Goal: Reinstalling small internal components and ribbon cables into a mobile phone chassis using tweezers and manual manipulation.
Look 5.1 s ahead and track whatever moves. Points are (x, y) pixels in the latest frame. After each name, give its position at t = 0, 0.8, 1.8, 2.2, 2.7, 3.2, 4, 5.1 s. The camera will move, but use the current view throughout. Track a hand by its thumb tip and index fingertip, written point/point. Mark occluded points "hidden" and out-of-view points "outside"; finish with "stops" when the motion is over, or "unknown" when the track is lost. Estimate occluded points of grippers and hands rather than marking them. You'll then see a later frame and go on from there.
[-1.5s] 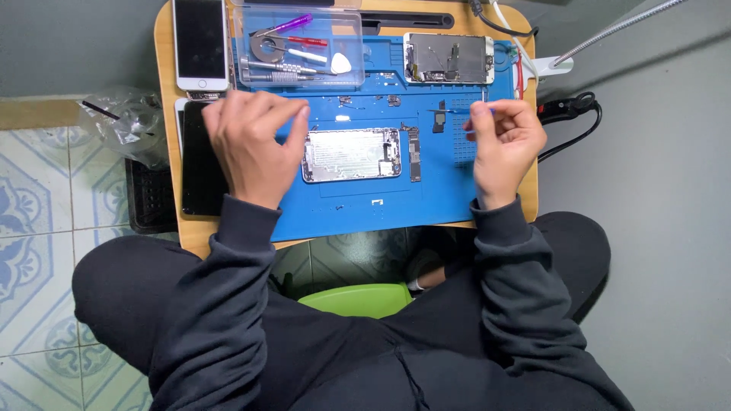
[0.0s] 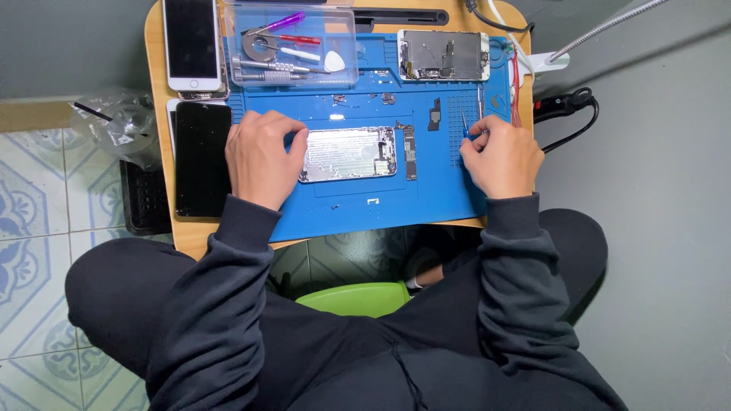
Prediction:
small blue-handled screwdriver: (466, 130) (464, 111) stops
curved metal tweezers: (480, 103) (480, 103) (480, 103) (480, 105) (424, 107) (317, 125) (328, 116) (463, 114)
open silver phone chassis: (347, 154) (347, 158) (364, 149) stops
left hand: (302, 129)/(303, 131) (298, 127)/(297, 129) (297, 133)/(297, 134) (301, 132)/(301, 132) (304, 134)/(303, 134) (302, 138)/(302, 136) (305, 134)/(304, 133) (353, 147)/(352, 151)
right hand: (470, 140)/(474, 136) (467, 119)/(473, 110) (478, 117)/(492, 112) (486, 120)/(493, 116) (433, 107)/(431, 106) (343, 128)/(332, 127) (355, 120)/(345, 116) (454, 117)/(461, 130)

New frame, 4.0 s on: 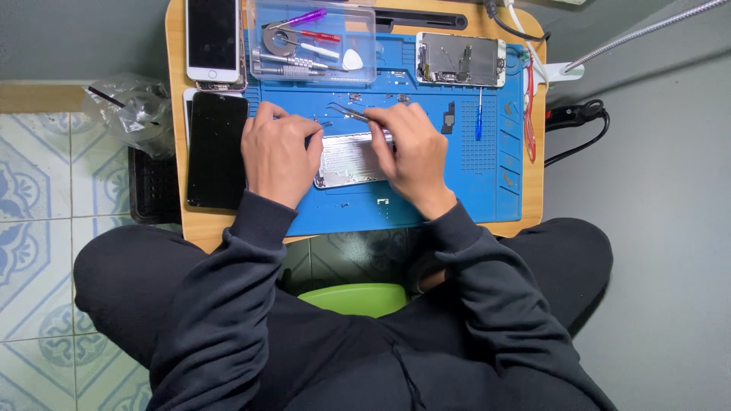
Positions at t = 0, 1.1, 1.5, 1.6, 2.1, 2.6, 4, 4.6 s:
curved metal tweezers: (356, 114) (487, 120) (494, 130) (478, 140) (467, 151) (455, 149) (450, 147) (448, 173)
left hand: (320, 131)/(319, 130) (369, 147)/(368, 150) (383, 154)/(387, 156) (385, 158)/(389, 159) (387, 157)/(390, 160) (390, 160)/(392, 166) (387, 158)/(388, 158) (395, 164)/(397, 159)
right hand: (374, 119)/(364, 115) (471, 122)/(477, 135) (471, 126)/(461, 135) (460, 143)/(447, 146) (451, 154)/(439, 157) (430, 149)/(422, 154) (424, 144)/(415, 152) (414, 173)/(414, 160)

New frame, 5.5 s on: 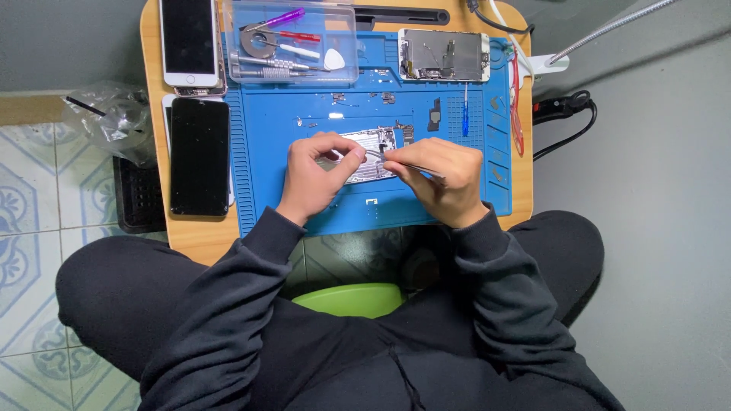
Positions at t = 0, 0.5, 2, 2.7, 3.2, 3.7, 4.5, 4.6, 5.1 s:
curved metal tweezers: (402, 163) (426, 80) (441, 78) (382, 176) (372, 181) (372, 179) (371, 177) (370, 177) (378, 168)
left hand: (361, 151)/(364, 154) (347, 174)/(348, 149) (345, 183)/(347, 153) (339, 184)/(345, 156) stops
right hand: (388, 158)/(381, 163) (416, 71)/(405, 77) (424, 68)/(419, 64) (393, 178)/(387, 177) (385, 180)/(380, 182) (383, 177)/(379, 178) (384, 177)/(378, 175) (381, 179)/(379, 176) (390, 169)/(385, 167)

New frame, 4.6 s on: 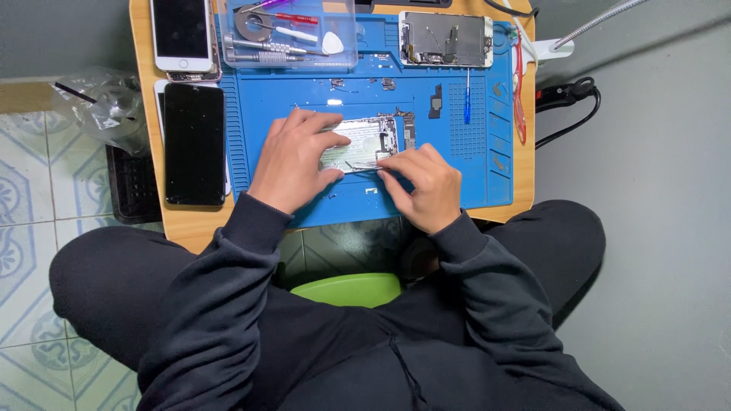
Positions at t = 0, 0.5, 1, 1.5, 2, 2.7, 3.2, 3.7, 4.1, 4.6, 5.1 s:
curved metal tweezers: (371, 167) (379, 159) (381, 160) (389, 155) (396, 151) (399, 152) (402, 145) (419, 68) (399, 48) (396, 51) (456, 31)
left hand: (337, 174)/(344, 146) (339, 173)/(343, 146) (348, 150)/(350, 150) (353, 144)/(355, 145) (354, 137)/(357, 145) (356, 140)/(359, 146) (354, 136)/(356, 140) (345, 144)/(340, 134) (346, 148)/(341, 138) (348, 152)/(343, 141) (352, 167)/(343, 139)
right hand: (383, 168)/(380, 165) (392, 158)/(386, 157) (389, 160)/(384, 157) (392, 156)/(388, 153) (400, 154)/(393, 151) (398, 155)/(394, 154) (405, 149)/(400, 147) (427, 77)/(424, 76) (418, 66)/(415, 67) (416, 66)/(414, 68) (464, 62)/(466, 52)

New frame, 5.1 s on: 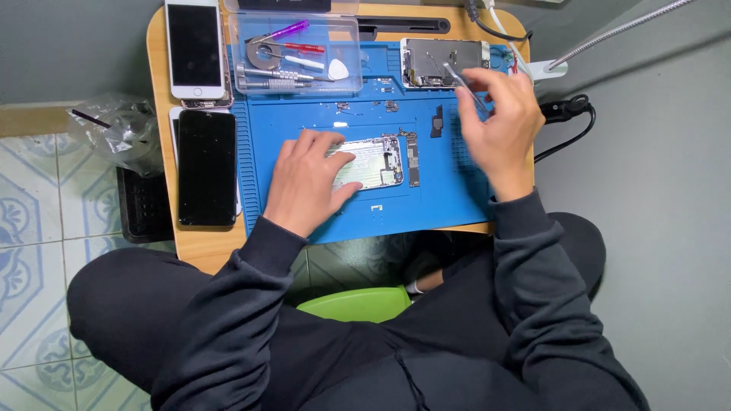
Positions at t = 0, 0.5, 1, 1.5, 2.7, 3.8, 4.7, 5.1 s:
small blue-handled screwdriver: (469, 122) (469, 122) (469, 122) (467, 113) (384, 182) (382, 186) (363, 188) (368, 184)
curved metal tweezers: (464, 86) (489, 111) (480, 133) stops
left hand: (358, 185)/(349, 159) (346, 190)/(350, 163) (345, 191)/(352, 163) (345, 192)/(350, 181) stops
right hand: (463, 85)/(465, 76) (489, 116)/(493, 113) (479, 115)/(486, 110) (469, 117)/(476, 121) (377, 181)/(376, 180) (374, 184)/(371, 183) (364, 191)/(354, 187) (366, 187)/(360, 177)

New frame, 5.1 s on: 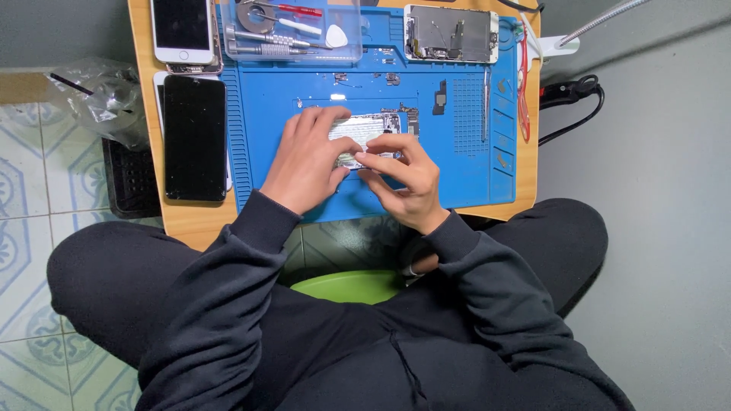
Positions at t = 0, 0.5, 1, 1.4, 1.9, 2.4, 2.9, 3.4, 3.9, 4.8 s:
small blue-handled screwdriver: (365, 159) (371, 160) (366, 163) (370, 157) (366, 159) (390, 143) (391, 142) (442, 109) (502, 102) (472, 98)
left hand: (345, 170)/(352, 155) (344, 170)/(353, 155) (345, 170)/(353, 155) (344, 170)/(353, 155) (345, 171)/(352, 154) (353, 168)/(354, 146) (364, 147)/(363, 148) (350, 129)/(350, 131) (362, 135)/(361, 138) (372, 135)/(377, 138)
right hand: (363, 164)/(357, 153) (371, 162)/(360, 149) (368, 162)/(359, 155) (373, 161)/(363, 145) (367, 164)/(360, 147) (395, 143)/(398, 124) (395, 143)/(401, 123) (442, 104)/(456, 101) (495, 84)/(501, 86) (494, 88)/(499, 89)

